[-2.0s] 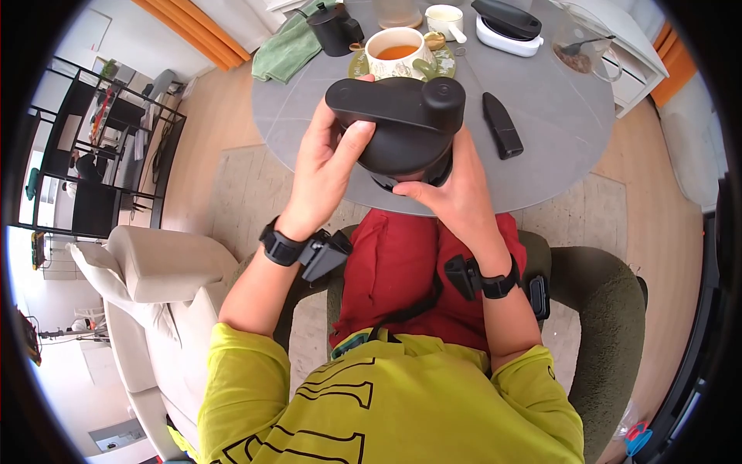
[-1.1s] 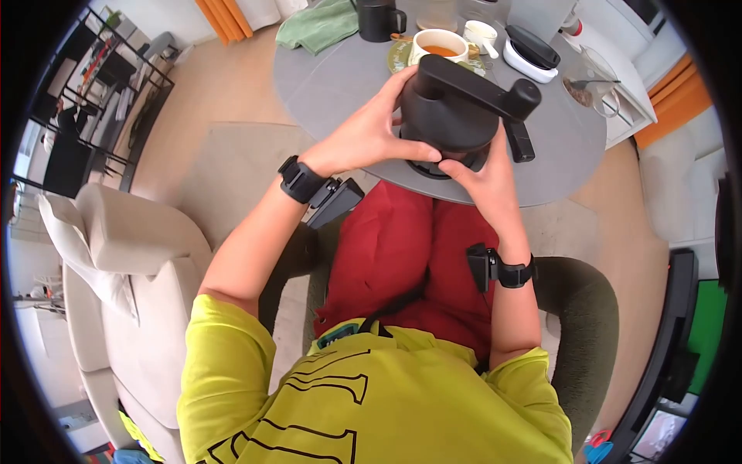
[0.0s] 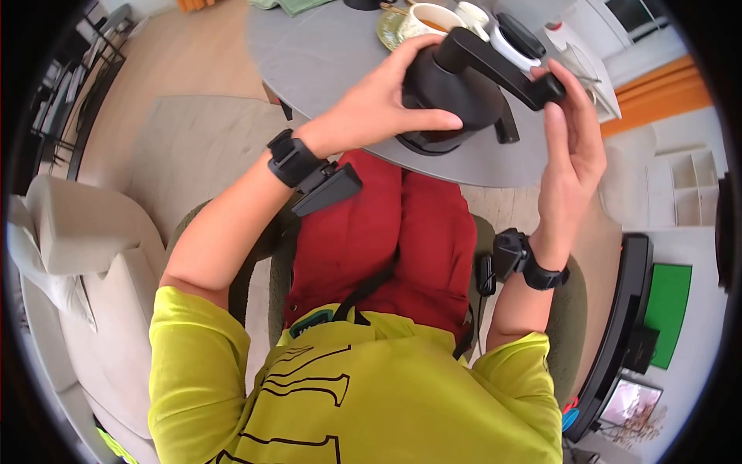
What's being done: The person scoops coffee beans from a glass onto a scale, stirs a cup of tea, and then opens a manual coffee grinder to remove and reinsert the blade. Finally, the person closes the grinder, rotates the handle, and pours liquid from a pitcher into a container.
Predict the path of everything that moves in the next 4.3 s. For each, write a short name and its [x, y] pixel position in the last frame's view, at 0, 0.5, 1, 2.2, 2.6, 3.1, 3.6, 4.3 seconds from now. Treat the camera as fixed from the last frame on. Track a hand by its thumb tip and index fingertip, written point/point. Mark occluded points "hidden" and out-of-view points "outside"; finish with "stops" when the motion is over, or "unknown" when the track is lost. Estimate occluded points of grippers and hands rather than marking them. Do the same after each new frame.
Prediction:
dark translucent grinder bowl: [427, 137] [444, 137] [448, 140] hidden [456, 140] [461, 135] stops
right hand: [543, 106]/[558, 65] [587, 120]/[594, 92] [588, 110]/[588, 74] [567, 128]/[583, 98] [565, 138]/[582, 106] [566, 130]/[590, 91] [561, 123]/[580, 75] [572, 120]/[580, 88]

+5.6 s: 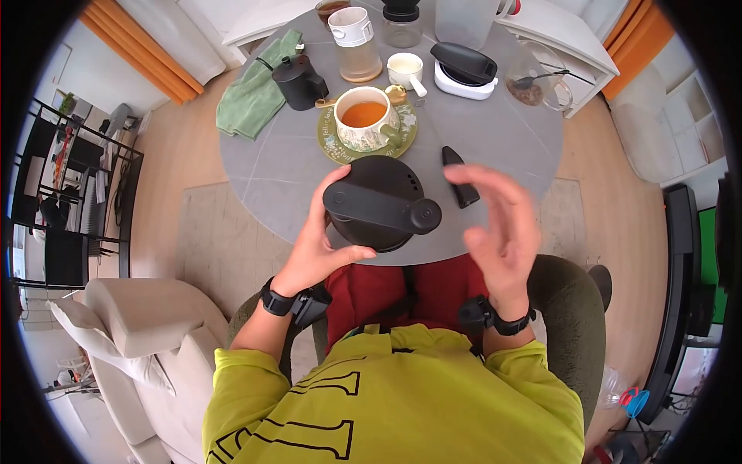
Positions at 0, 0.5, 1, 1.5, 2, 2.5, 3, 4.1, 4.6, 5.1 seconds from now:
black grinder lid with crank handle: [378, 203] [376, 203] [377, 203] [376, 202] [378, 202] [380, 200] [351, 184] [274, 130] [280, 130] [280, 130]
dark translucent grinder bowl: hidden hidden hidden hidden hidden hidden [398, 221] [377, 206] stops
left hand: [376, 257]/[344, 168] [376, 257]/[345, 170] [377, 257]/[345, 169] [377, 256]/[345, 170] [368, 243]/[360, 180] [361, 223]/[359, 191] [301, 206]/[296, 171] [269, 140]/[254, 136] [281, 186]/[251, 163] [359, 229]/[356, 198]
right hand: [458, 233]/[462, 176] [446, 243]/[446, 187] [471, 241]/[481, 180] [454, 243]/[458, 184] [392, 258]/[419, 170] [382, 256]/[413, 169] [380, 256]/[411, 168] stops

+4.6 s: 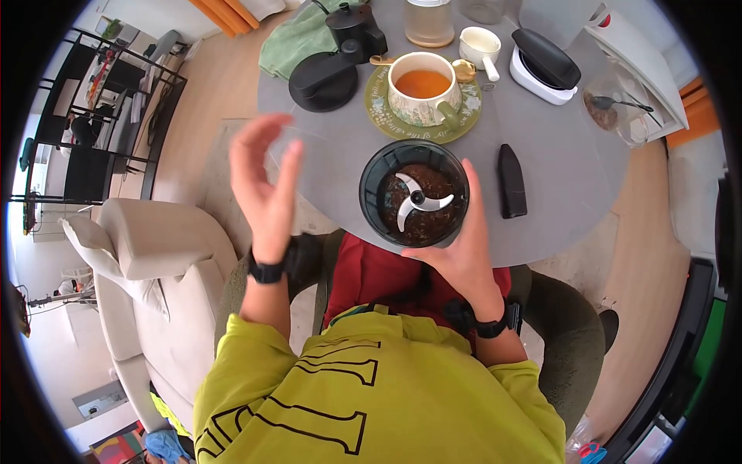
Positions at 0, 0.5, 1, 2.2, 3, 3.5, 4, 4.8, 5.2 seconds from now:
metal grinder blade with black shaft: [417, 198] [417, 198] [414, 200] [418, 202] [422, 200] [419, 202] [416, 193] [325, 136] [327, 130]
left hand: [308, 147]/[278, 115] [385, 220]/[390, 185] [391, 212]/[399, 194] [400, 203]/[419, 188] [408, 206]/[428, 175] [406, 208]/[429, 179] [391, 202]/[402, 179] [308, 132]/[302, 122] [313, 130]/[311, 111]

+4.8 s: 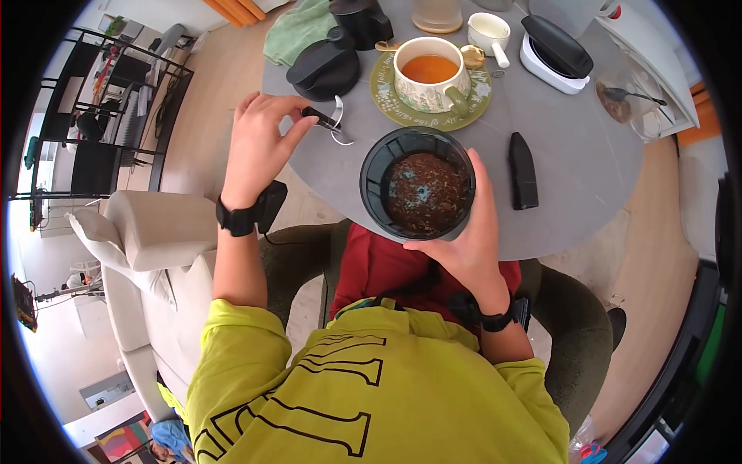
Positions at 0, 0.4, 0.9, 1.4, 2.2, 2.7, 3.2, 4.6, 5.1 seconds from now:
dark translucent grinder bowl: [417, 184] [417, 184] [417, 182] [416, 211] [404, 216] [412, 205] [411, 203] [397, 215] [396, 181]
left hand: [311, 119]/[305, 109] [316, 117]/[314, 97] [344, 220]/[338, 155] [347, 246]/[334, 146] [350, 264]/[349, 157] [353, 259]/[348, 158] [352, 260]/[349, 159] [349, 245]/[351, 160] [297, 121]/[301, 108]
right hand: [404, 243]/[472, 150] [403, 245]/[471, 151] [401, 240]/[469, 149] [395, 273]/[490, 160] [390, 279]/[460, 170] [379, 272]/[466, 164] [376, 280]/[478, 161] [381, 271]/[450, 170] [384, 237]/[447, 147]

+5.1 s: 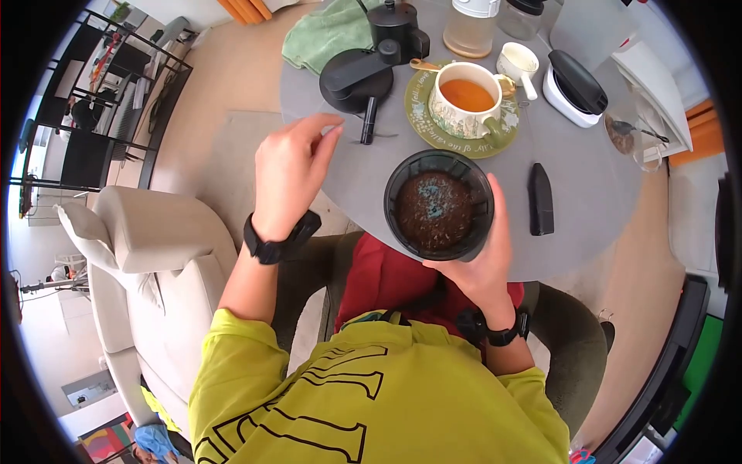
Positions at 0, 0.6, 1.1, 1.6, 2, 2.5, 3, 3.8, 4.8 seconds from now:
black grinder lid with crank handle: [356, 80] [356, 80] [356, 80] [356, 80] [356, 80] [356, 80] [356, 80] [360, 84] [454, 208]
dark translucent grinder bowl: [438, 206] [439, 208] [440, 208] [447, 209] [449, 207] [444, 206] [439, 206] [440, 206] [475, 254]
metal grinder blade with black shaft: [369, 124] [371, 128] [374, 127] [447, 204] [444, 206] [443, 212] [440, 210] [440, 210] hidden
left hand: [336, 134]/[342, 119] [377, 108]/[382, 98] [373, 113]/[376, 104] [426, 212]/[441, 193] [430, 209]/[445, 190] [429, 216]/[446, 199] [339, 93]/[312, 59] [328, 104]/[322, 72] [431, 246]/[431, 200]

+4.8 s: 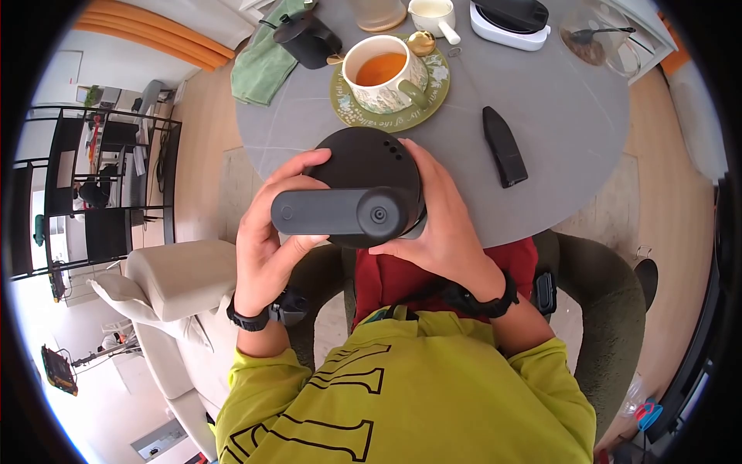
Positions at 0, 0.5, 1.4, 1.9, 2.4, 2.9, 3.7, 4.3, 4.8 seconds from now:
black grinder lid with crank handle: [362, 189] [360, 188] [360, 192] [359, 191] [342, 200] [344, 197] [347, 193] stops
dark translucent grinder bowl: [415, 227] [416, 221] [420, 219] [325, 238] hidden hidden [306, 229] stops
left hand: [335, 234]/[324, 191] [321, 229]/[319, 183] [360, 255]/[337, 163] [374, 255]/[333, 160] [359, 254]/[322, 157] [348, 252]/[312, 160] [350, 254]/[315, 156] stops
right hand: [377, 247]/[412, 142] [377, 246]/[412, 142] [374, 246]/[410, 142] [371, 249]/[410, 143] [400, 257]/[383, 202] [391, 253]/[394, 176] unknown

